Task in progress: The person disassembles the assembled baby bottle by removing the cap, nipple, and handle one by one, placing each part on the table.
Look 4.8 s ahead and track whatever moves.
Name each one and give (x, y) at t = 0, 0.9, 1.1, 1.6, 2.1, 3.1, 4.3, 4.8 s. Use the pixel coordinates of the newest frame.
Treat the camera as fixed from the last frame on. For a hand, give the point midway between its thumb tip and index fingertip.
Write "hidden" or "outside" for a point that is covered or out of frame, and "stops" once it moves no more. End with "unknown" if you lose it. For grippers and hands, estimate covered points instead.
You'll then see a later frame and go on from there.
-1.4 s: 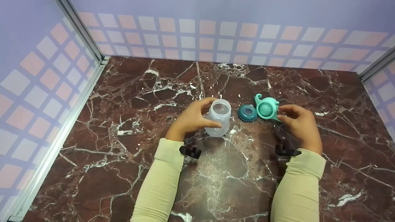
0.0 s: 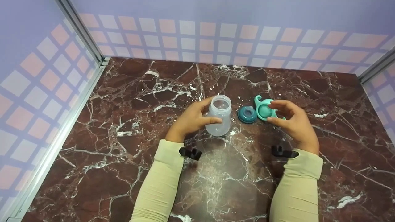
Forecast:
clear plastic baby bottle: (219, 116) (220, 114) (221, 114) (221, 113) (223, 114) (226, 115) (228, 115) (229, 112)
right hand: (267, 108) (256, 109) (254, 109) (248, 109) (244, 108) (231, 111) (228, 109) (228, 108)

